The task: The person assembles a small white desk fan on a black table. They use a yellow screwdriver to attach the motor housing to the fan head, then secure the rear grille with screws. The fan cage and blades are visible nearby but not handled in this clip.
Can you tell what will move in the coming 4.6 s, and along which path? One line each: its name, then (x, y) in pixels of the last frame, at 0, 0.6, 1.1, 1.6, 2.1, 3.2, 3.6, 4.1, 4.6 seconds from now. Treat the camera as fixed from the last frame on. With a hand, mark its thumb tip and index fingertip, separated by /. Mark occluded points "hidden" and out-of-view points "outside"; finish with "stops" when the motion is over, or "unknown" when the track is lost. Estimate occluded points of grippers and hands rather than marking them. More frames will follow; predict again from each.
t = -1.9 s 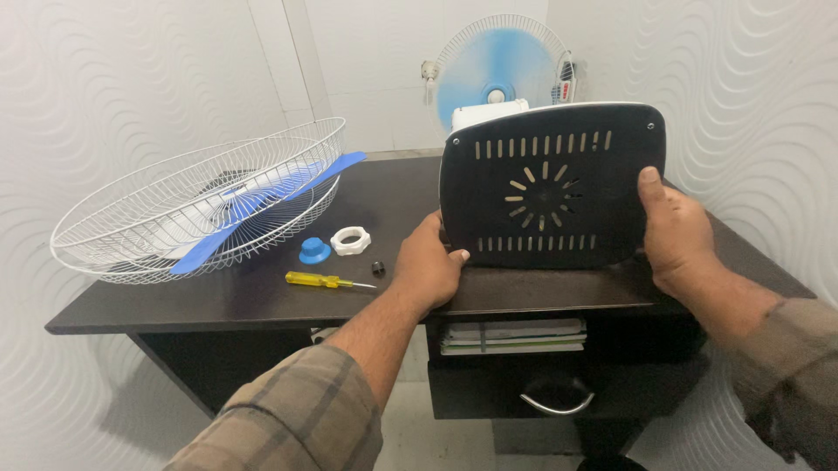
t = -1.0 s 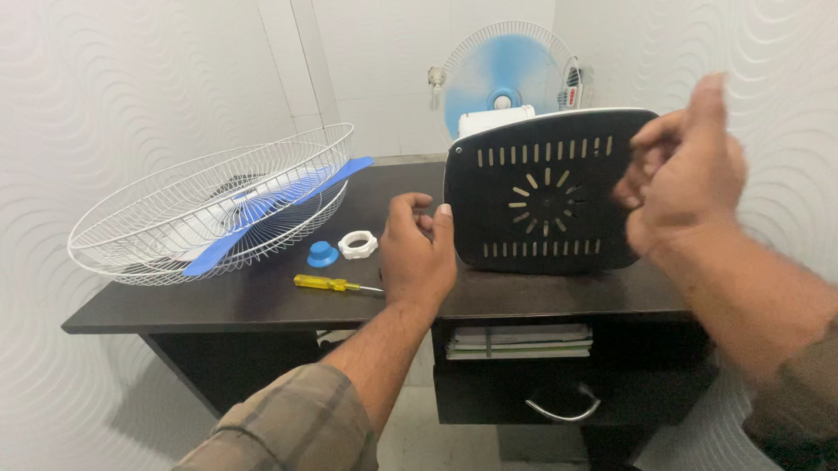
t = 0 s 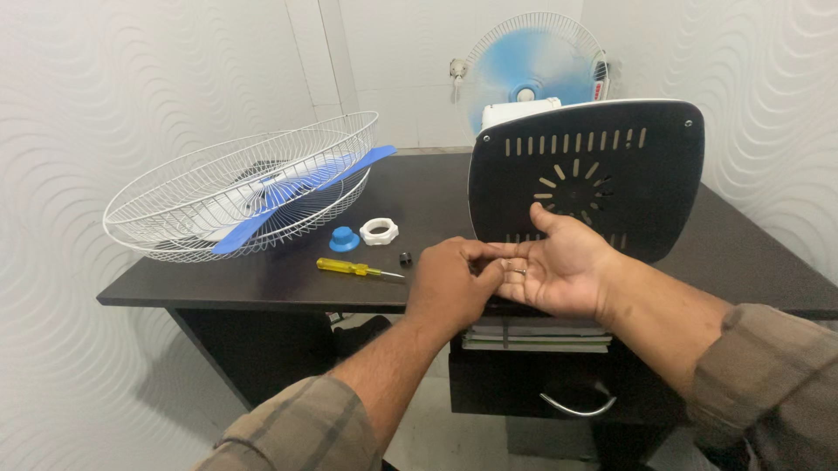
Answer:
yellow screwdriver: (354, 268) (354, 268) (354, 268) (354, 268) (354, 268) (353, 285) (410, 276) (462, 286) (458, 289)
white desk fan body with black vented base: (580, 191) (580, 191) (570, 191) (568, 188) (568, 189) (559, 205) stops
left hand: (500, 264)/(498, 257) (486, 255)/(481, 258) (491, 254)/(483, 265) (486, 257)/(478, 251) (489, 251)/(480, 262) (358, 288)/(357, 271) (416, 284)/(407, 278) (468, 290)/(453, 295) (467, 301)/(449, 304)
right hand: (540, 206)/(485, 252) (631, 174)/(659, 173) (660, 189)/(652, 223) (656, 188)/(645, 223) (653, 189)/(648, 223) (718, 186)/(713, 216) (537, 272)/(556, 284) (508, 291)/(514, 297) (498, 287)/(504, 296)

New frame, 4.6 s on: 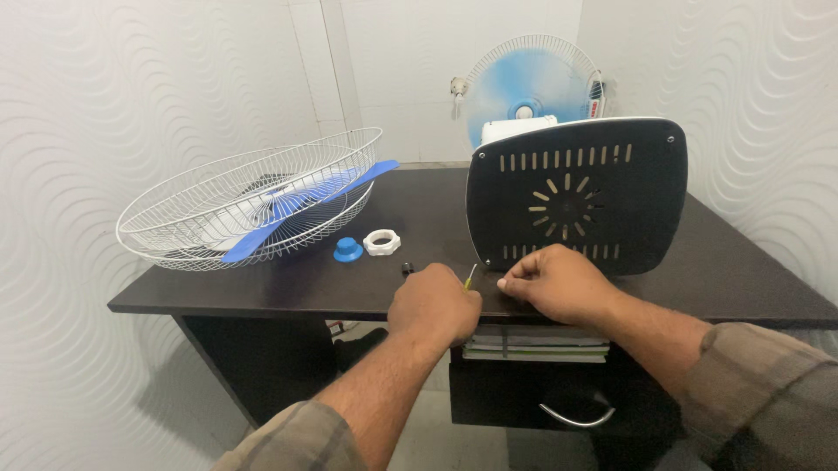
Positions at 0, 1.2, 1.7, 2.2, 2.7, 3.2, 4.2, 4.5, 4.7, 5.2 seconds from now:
yellow screwdriver: (466, 285) (501, 308) (492, 291) (508, 299) (496, 291) (478, 302) (473, 282) stops
left hand: (474, 297)/(457, 300) (507, 298)/(491, 321) (511, 296)/(498, 309) (498, 286)/(505, 309) (492, 283)/(509, 302) (482, 281)/(482, 299) (480, 295)/(475, 293) (480, 295)/(470, 292) (480, 288)/(485, 299) (475, 287)/(483, 297)
right hand: (504, 285)/(509, 294) (496, 271)/(500, 288) (493, 265)/(493, 287) (497, 267)/(497, 286) (495, 268)/(489, 283) (483, 268)/(490, 277) (480, 264)/(481, 282) stops

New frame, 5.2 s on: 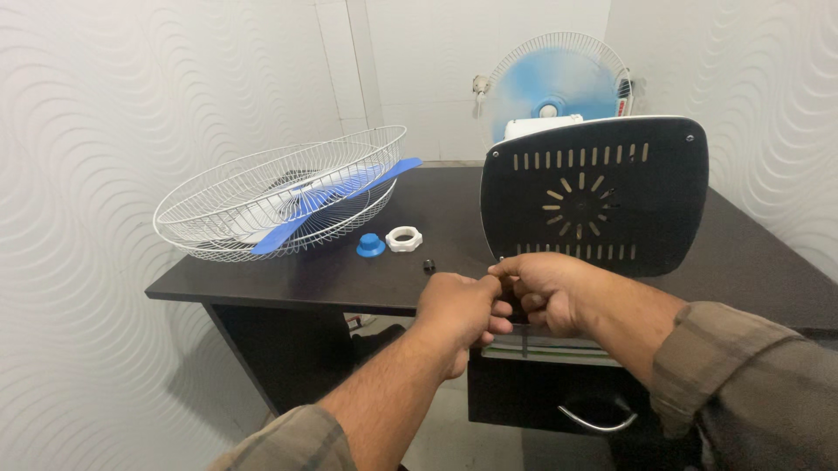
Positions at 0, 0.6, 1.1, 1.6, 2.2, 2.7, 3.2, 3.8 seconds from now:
yellow screwdriver: (491, 285) (490, 290) (493, 281) (526, 246) (591, 250) (568, 244) (459, 212) (457, 212)
white desk fan body with black vented base: (583, 203) (583, 203) (583, 203) (583, 203) (583, 203) (583, 203) (580, 186) (577, 190)
small silver screw: hidden hidden hidden (573, 278) (577, 268) (580, 259) (654, 249) (657, 256)
left hand: (492, 287)/(501, 297) (483, 278)/(504, 296) (502, 286)/(503, 299) (535, 260)/(531, 283) (597, 262)/(583, 265) (578, 256)/(568, 267) (514, 233)/(465, 232) (497, 250)/(470, 232)
right hand: (495, 266)/(499, 283) (498, 267)/(493, 291) (503, 266)/(503, 284) (574, 231)/(548, 252) (647, 197)/(559, 229) (588, 262)/(575, 272) (660, 260)/(664, 263) (658, 263)/(665, 266)

